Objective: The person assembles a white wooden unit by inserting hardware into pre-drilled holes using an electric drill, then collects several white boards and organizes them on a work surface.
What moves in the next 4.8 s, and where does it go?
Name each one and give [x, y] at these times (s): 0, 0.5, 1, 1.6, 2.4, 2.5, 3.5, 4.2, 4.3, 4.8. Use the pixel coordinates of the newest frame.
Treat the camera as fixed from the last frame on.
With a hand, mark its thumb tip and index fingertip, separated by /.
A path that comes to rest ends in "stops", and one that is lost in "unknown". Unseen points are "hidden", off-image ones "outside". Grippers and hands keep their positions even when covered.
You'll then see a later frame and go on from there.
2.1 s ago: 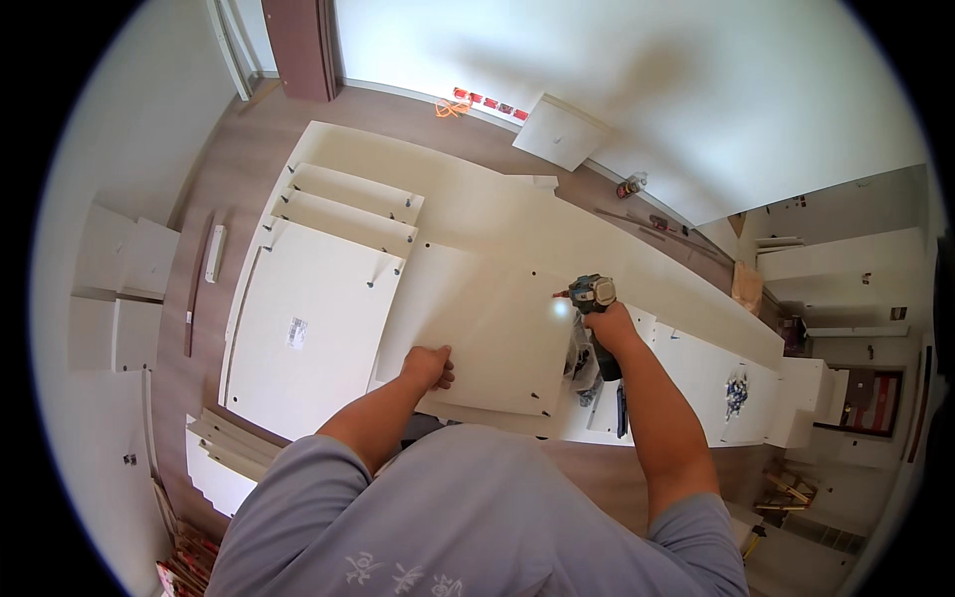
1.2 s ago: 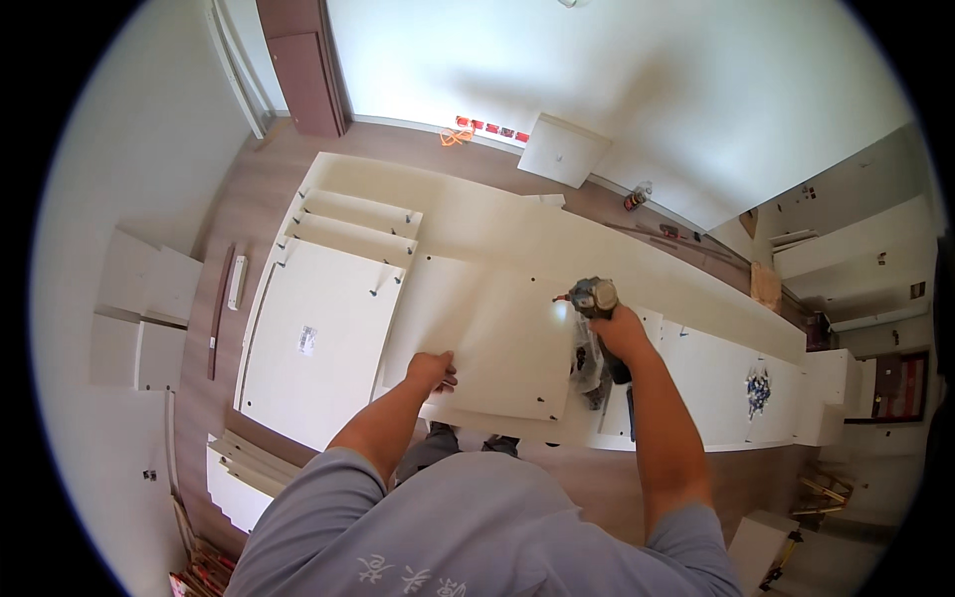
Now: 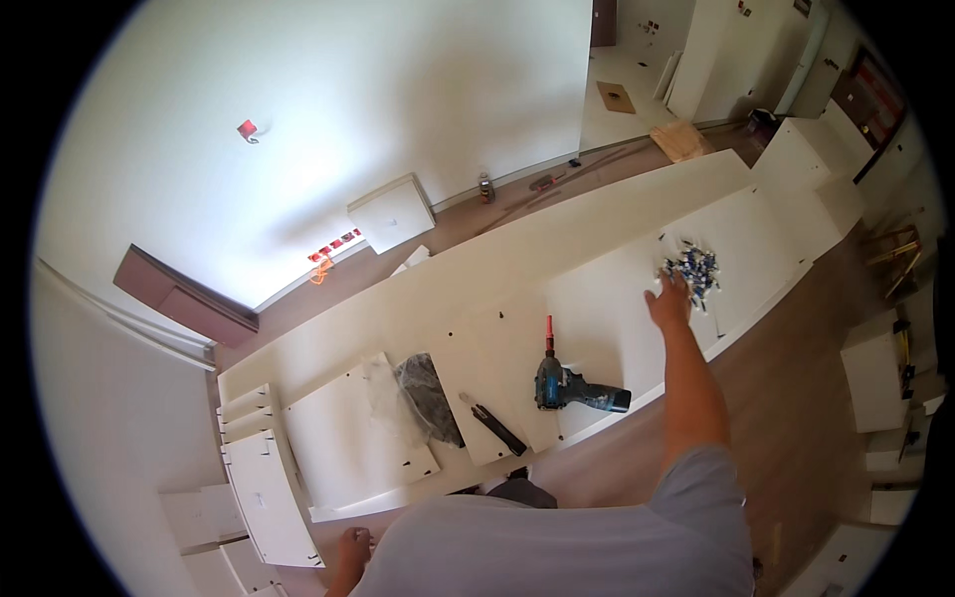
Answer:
blue and black cordless drill: [563, 387] [563, 387] [563, 387] [563, 387] [563, 387] [563, 387] [525, 397] [380, 462] [383, 461] [374, 382]
handful of black and silver connector pins: hidden [664, 273] [664, 271] [656, 273] [426, 434] [409, 445] [357, 468] [358, 452] [360, 452] [364, 465]
left hand: [365, 531]/[366, 533] [373, 550]/[371, 549] [381, 546]/[380, 544] [388, 528]/[386, 526] [406, 419]/[425, 416] [395, 430]/[407, 428] [350, 451]/[356, 444] [349, 434]/[354, 434] [351, 434]/[356, 434] [359, 449]/[366, 451]
right hand: [647, 295]/[662, 272] [658, 285]/[663, 271] [656, 284]/[659, 275] [650, 274]/[651, 266] [456, 435]/[443, 414] [533, 385]/[530, 357] [537, 427]/[527, 393] [392, 487]/[394, 478] [394, 486]/[396, 475] [381, 402]/[384, 395]

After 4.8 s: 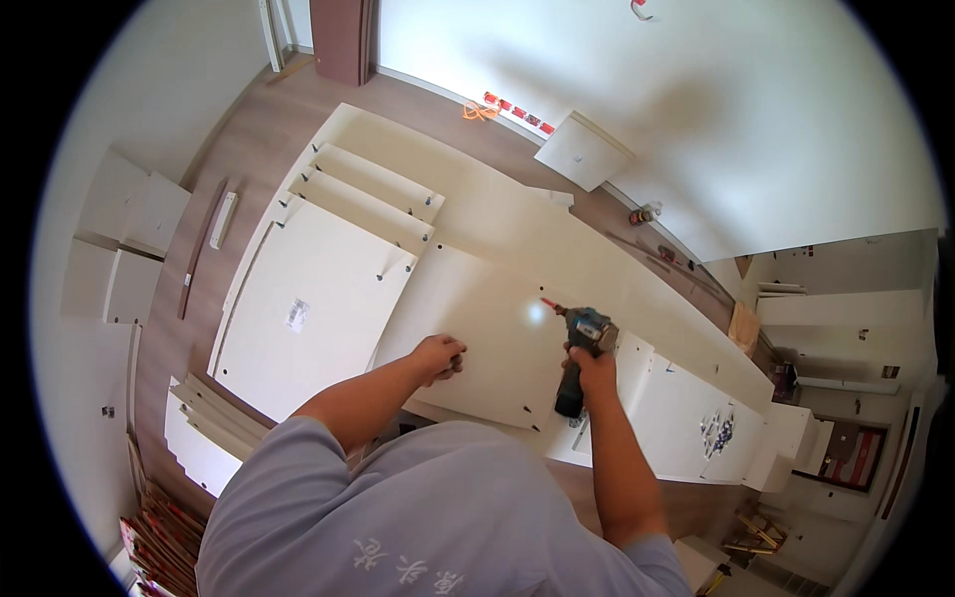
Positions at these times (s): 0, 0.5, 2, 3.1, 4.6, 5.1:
blue and black cordless drill: [586, 336] [585, 298] [547, 362] [492, 248] [623, 460] [665, 447]
handful of black and silver connector pins: [452, 363] [452, 365] [453, 356] [438, 346] [421, 346] [449, 406]
left hand: [465, 345]/[466, 351] [463, 354]/[461, 359] [463, 332]/[466, 340] [443, 331]/[448, 338] [429, 329]/[425, 329] [454, 384]/[451, 390]
right hand: [572, 353]/[570, 345] [579, 319]/[582, 316] [546, 389]/[540, 368] [487, 272]/[491, 271] [608, 480]/[607, 459] [652, 460]/[670, 444]

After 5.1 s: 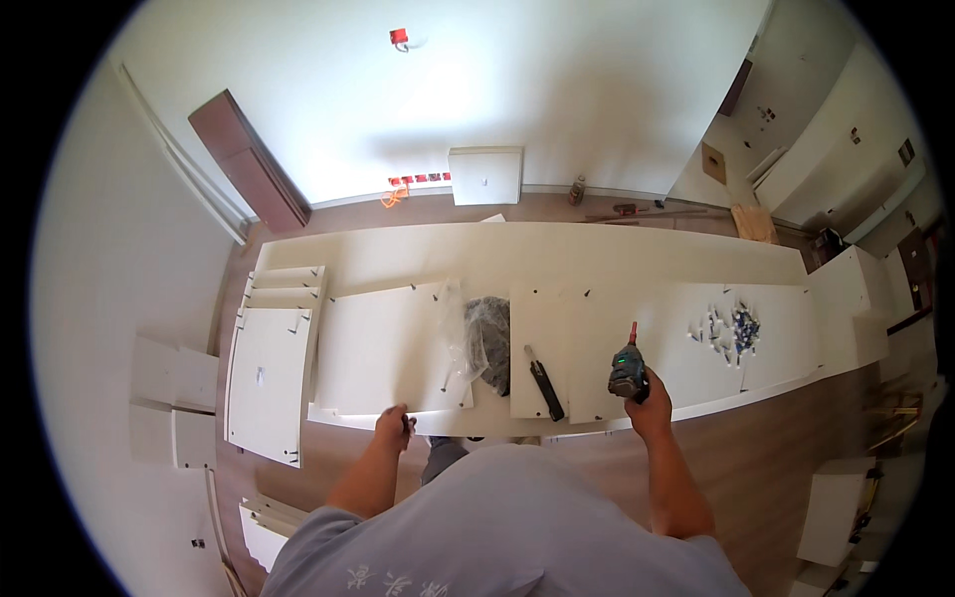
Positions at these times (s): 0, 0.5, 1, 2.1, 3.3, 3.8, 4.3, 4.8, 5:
blue and black cordless drill: [628, 375] [613, 357] [543, 381] [398, 357] stops
handful of black and silver connector pins: [407, 424] [388, 441] [385, 396] [378, 402] hidden hidden hidden hidden hidden
left hand: [402, 402]/[405, 409] [384, 432]/[381, 424] [380, 387]/[381, 378] [383, 382]/[387, 384] [690, 368]/[688, 325] [710, 373]/[709, 325] [706, 363]/[706, 324] [691, 332]/[681, 308] [690, 328]/[680, 309]
right hand: [630, 398]/[643, 370] [623, 377]/[629, 345] [564, 403]/[561, 358] [463, 404]/[461, 386] [741, 326]/[755, 319] [725, 327]/[736, 305] [746, 324]/[746, 317] [735, 318]/[738, 319] [740, 312]/[742, 313]

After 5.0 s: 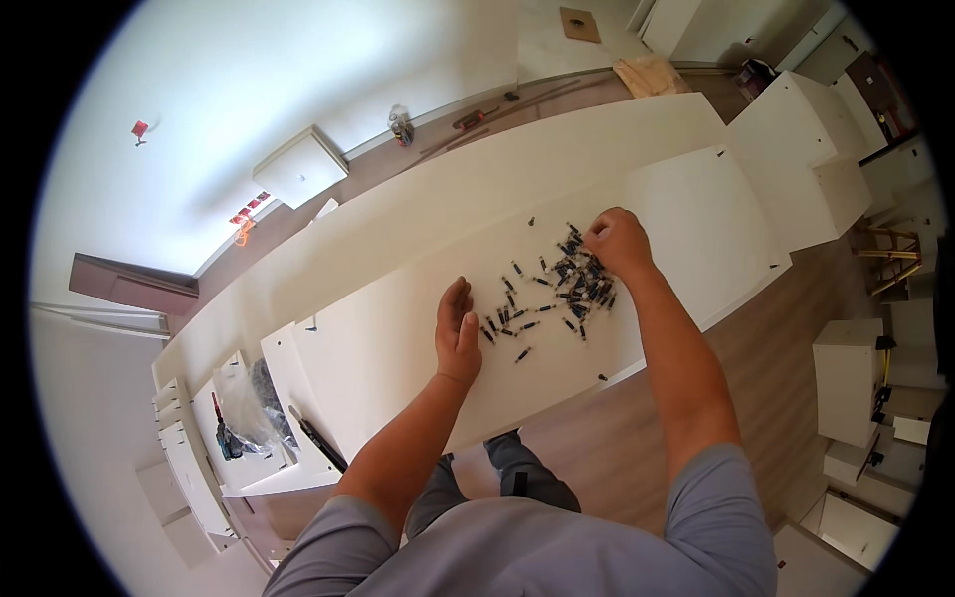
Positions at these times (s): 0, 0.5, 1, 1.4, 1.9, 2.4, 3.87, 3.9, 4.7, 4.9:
left hand: [472, 313]/[459, 282] [452, 306]/[459, 299] [419, 288]/[424, 282] [567, 332]/[540, 273] [549, 315]/[543, 282] [521, 315]/[518, 307] [590, 323]/[605, 313] [592, 332]/[607, 323] [537, 401]/[540, 395] [535, 413]/[537, 407]
right hand: [591, 233]/[596, 233] [647, 298]/[648, 295] [639, 293]/[640, 289] [639, 294]/[642, 288] [638, 293]/[640, 287] [628, 296]/[630, 291] [627, 291]/[632, 288] [627, 291]/[632, 288] [560, 400]/[569, 391] [549, 417]/[554, 407]

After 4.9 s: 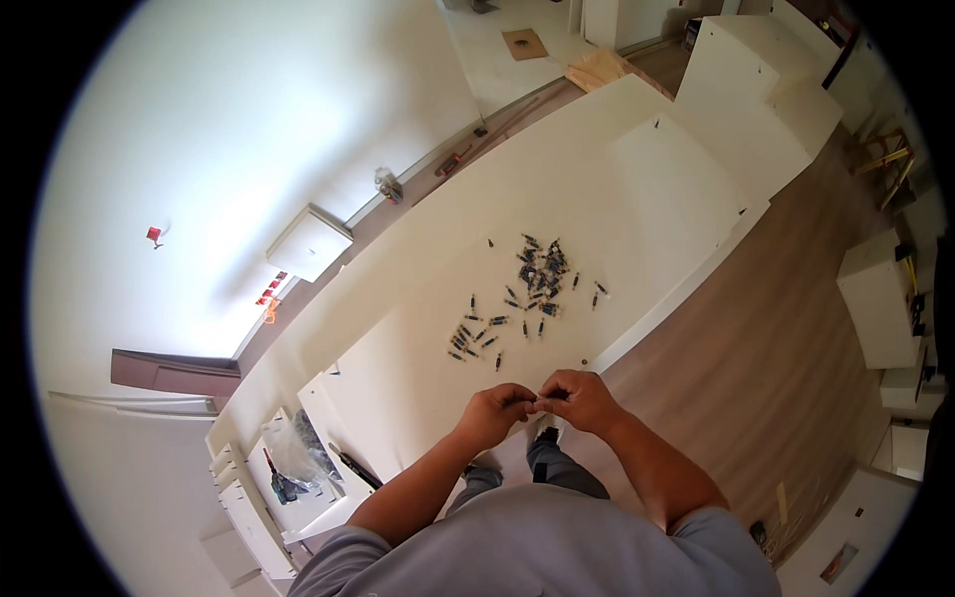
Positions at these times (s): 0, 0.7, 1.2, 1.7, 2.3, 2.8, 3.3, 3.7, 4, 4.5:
pile of black and silver connector pins: [537, 279] [537, 279] [537, 279] [537, 279] [537, 279] [528, 286] [507, 319] [513, 321] [508, 329] [504, 324]
left hand: [529, 406]/[531, 401] [515, 435]/[513, 428] [508, 443]/[505, 439] [508, 444]/[501, 440] [453, 396]/[453, 389] [509, 374]/[461, 323] [528, 367]/[483, 305] [552, 372]/[499, 311] [581, 390]/[565, 344] [580, 363]/[541, 316]
right hand: [539, 406]/[543, 397] [518, 437]/[539, 424] [514, 419]/[527, 437] [514, 434]/[527, 439] [584, 307]/[599, 289] [531, 266]/[535, 227] [518, 334]/[508, 290] [514, 319]/[508, 288] [513, 314]/[508, 286] [517, 309]/[509, 287]

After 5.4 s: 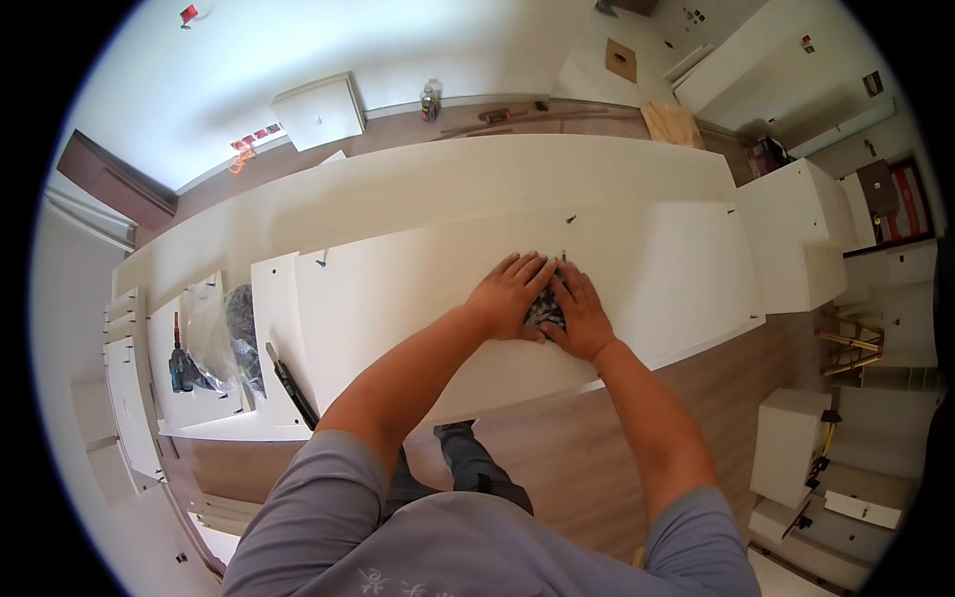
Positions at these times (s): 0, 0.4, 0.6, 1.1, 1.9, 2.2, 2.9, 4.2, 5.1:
black utility knife: [293, 390] [293, 390] [293, 390] [293, 390] [293, 390] [294, 384] [288, 376] [214, 347] [214, 347]
clear plastic bag of dark hardware: [239, 337] [239, 337] [239, 337] [239, 337] [239, 337] [239, 337] [239, 337] [239, 337] [273, 326]
pile of black and silver connector pins: [543, 304] [473, 329] [421, 341] [326, 331] [288, 324] stops
left hand: [538, 338]/[550, 262] [478, 351]/[475, 286] [428, 361]/[420, 295] [337, 348]/[325, 288] [288, 336]/[278, 280] [234, 362]/[229, 326] [253, 469]/[256, 458] [264, 529]/[265, 524] [230, 513]/[232, 507]
right hand: [542, 327]/[553, 274] [475, 342]/[477, 296] [424, 352]/[422, 307] [334, 337]/[327, 302] [331, 309]/[338, 285] [336, 397]/[341, 376] [297, 402]/[302, 378] [251, 394]/[248, 377] [287, 384]/[295, 369]

